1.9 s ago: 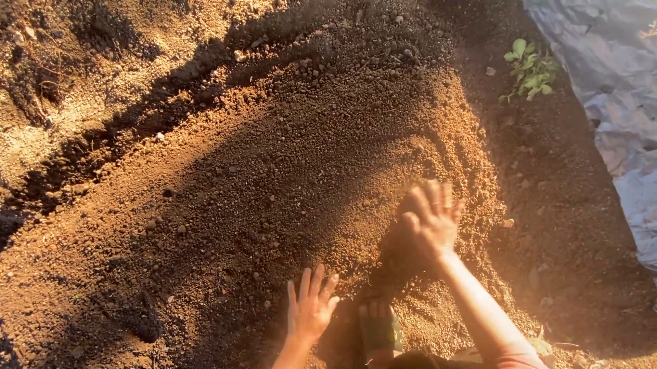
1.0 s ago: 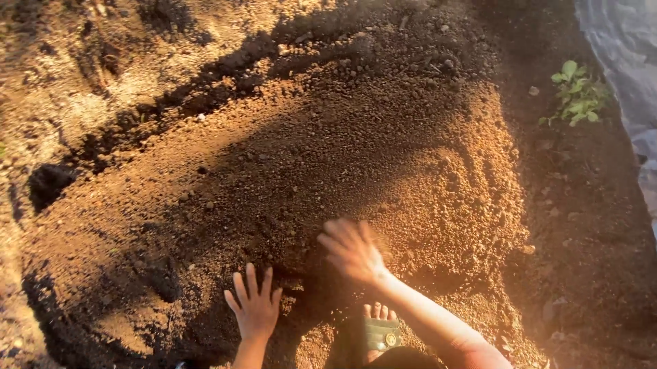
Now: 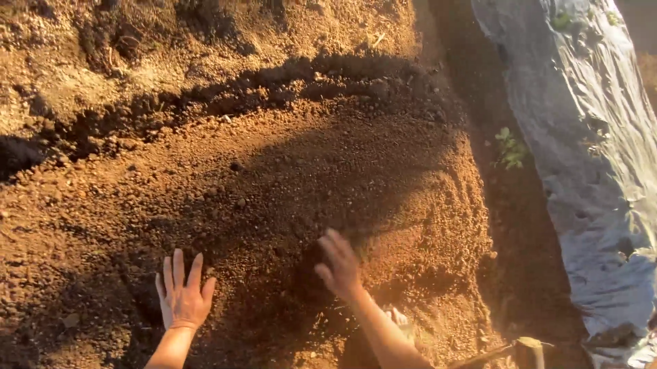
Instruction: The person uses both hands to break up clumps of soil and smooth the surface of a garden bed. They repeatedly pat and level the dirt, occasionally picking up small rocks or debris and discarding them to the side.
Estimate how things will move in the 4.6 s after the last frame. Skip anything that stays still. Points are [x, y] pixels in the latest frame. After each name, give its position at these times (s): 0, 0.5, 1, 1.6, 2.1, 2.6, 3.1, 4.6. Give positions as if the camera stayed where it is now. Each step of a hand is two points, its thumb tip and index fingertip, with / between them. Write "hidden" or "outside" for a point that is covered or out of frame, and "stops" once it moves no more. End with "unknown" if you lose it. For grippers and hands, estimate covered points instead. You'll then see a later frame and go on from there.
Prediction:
left hand: [212, 277]/[200, 254] [211, 279]/[199, 253] [211, 278]/[199, 253] [214, 277]/[199, 253] [236, 279]/[219, 258] [320, 241]/[304, 217] [203, 248]/[175, 232] [187, 272]/[169, 250]
right hand: [323, 259]/[329, 236] [354, 214]/[377, 195] [250, 315]/[245, 292] [332, 240]/[352, 224] [226, 268]/[232, 247] [370, 231]/[385, 218] [351, 232]/[367, 216] [343, 269]/[346, 267]

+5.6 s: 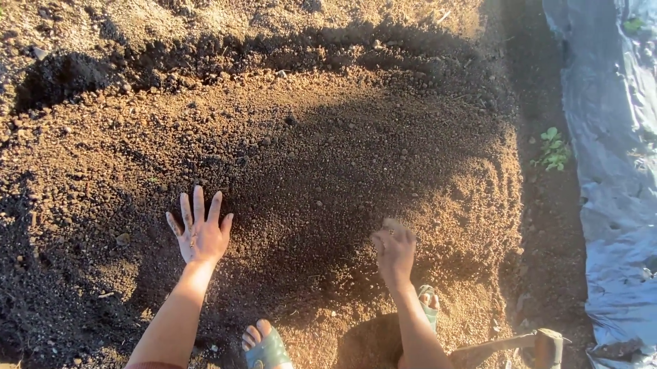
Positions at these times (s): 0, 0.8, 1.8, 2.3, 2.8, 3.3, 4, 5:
left hand: [232, 214]/[218, 192] [230, 214]/[217, 192] [232, 214]/[219, 192] [232, 215]/[220, 192] [232, 215]/[220, 192] [326, 194]/[325, 181] [340, 149]/[347, 150] [248, 271]/[263, 245]
right hand: [374, 234]/[378, 235] [374, 239]/[377, 240] [345, 266]/[347, 262] [361, 297]/[364, 302] [386, 266]/[381, 270] [371, 253]/[374, 245] [345, 230]/[349, 218] [345, 229]/[348, 217]

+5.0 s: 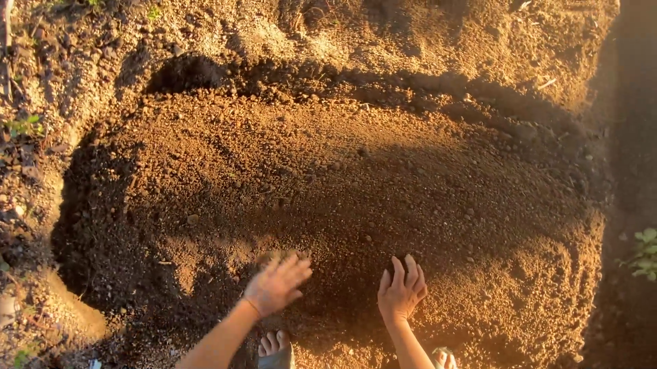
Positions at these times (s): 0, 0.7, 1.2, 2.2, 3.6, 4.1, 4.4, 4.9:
small brown soil clod: hidden hidden hidden hidden hidden hidden [144, 144] [161, 122]
left hand: [284, 281]/[306, 261] [229, 186]/[234, 192] [273, 319]/[274, 294] [246, 251]/[234, 231] [120, 228]/[93, 251] [214, 218]/[208, 198] [156, 177]/[151, 163] [126, 184]/[94, 188]

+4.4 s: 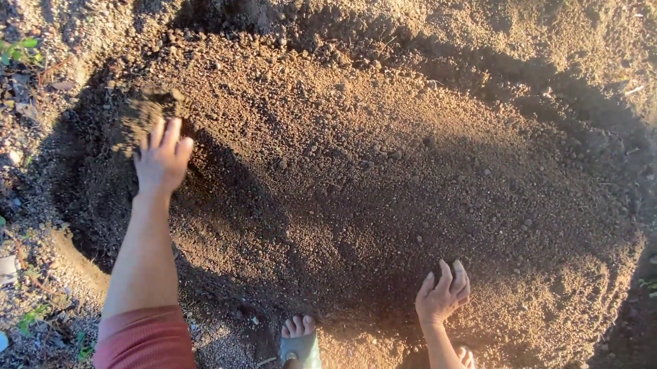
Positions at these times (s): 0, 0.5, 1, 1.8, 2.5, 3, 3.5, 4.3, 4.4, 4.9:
small brown soil clod: [176, 95] [195, 68] stops
left hand: [186, 137]/[178, 118] [147, 140]/[107, 139] [257, 98]/[225, 74] [267, 120]/[258, 93] [424, 202]/[419, 166] [408, 168]/[403, 140] [292, 149]/[268, 123] [205, 166]/[170, 149] [261, 196]/[240, 174] [240, 178]/[225, 155]

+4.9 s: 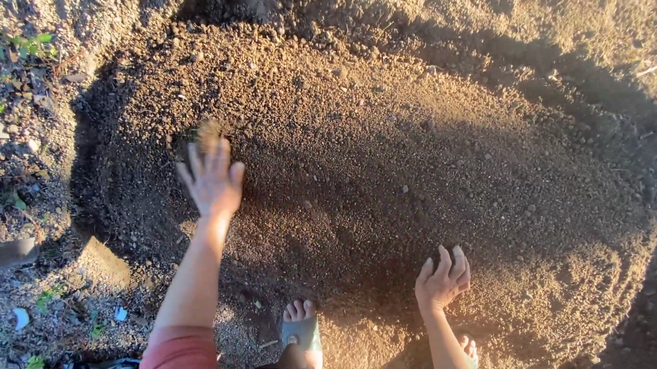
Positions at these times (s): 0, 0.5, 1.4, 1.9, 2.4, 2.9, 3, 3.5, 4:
left hand: [242, 163]/[228, 141] [187, 193]/[164, 176] [323, 92]/[328, 75] [240, 140]/[228, 138] [387, 302]/[398, 270] [337, 210]/[324, 184] [386, 238]/[390, 211] [290, 150]/[282, 130] [176, 209]/[146, 206]

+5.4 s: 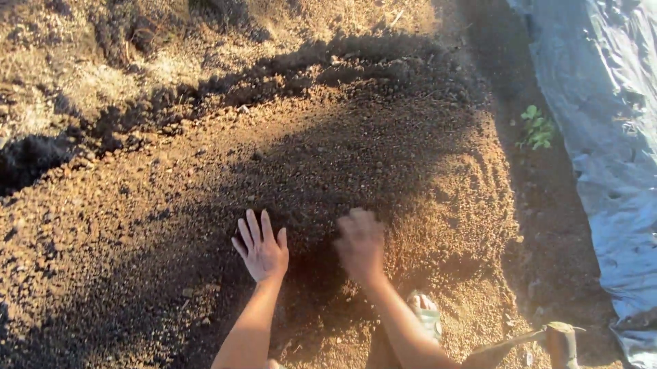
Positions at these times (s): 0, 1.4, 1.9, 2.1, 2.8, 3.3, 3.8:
right hand: [338, 242]/[341, 219] [356, 184]/[360, 163] [402, 163]/[410, 149] [432, 174]/[441, 165] [377, 264]/[379, 244] [462, 279]/[477, 289] [474, 268]/[482, 278]

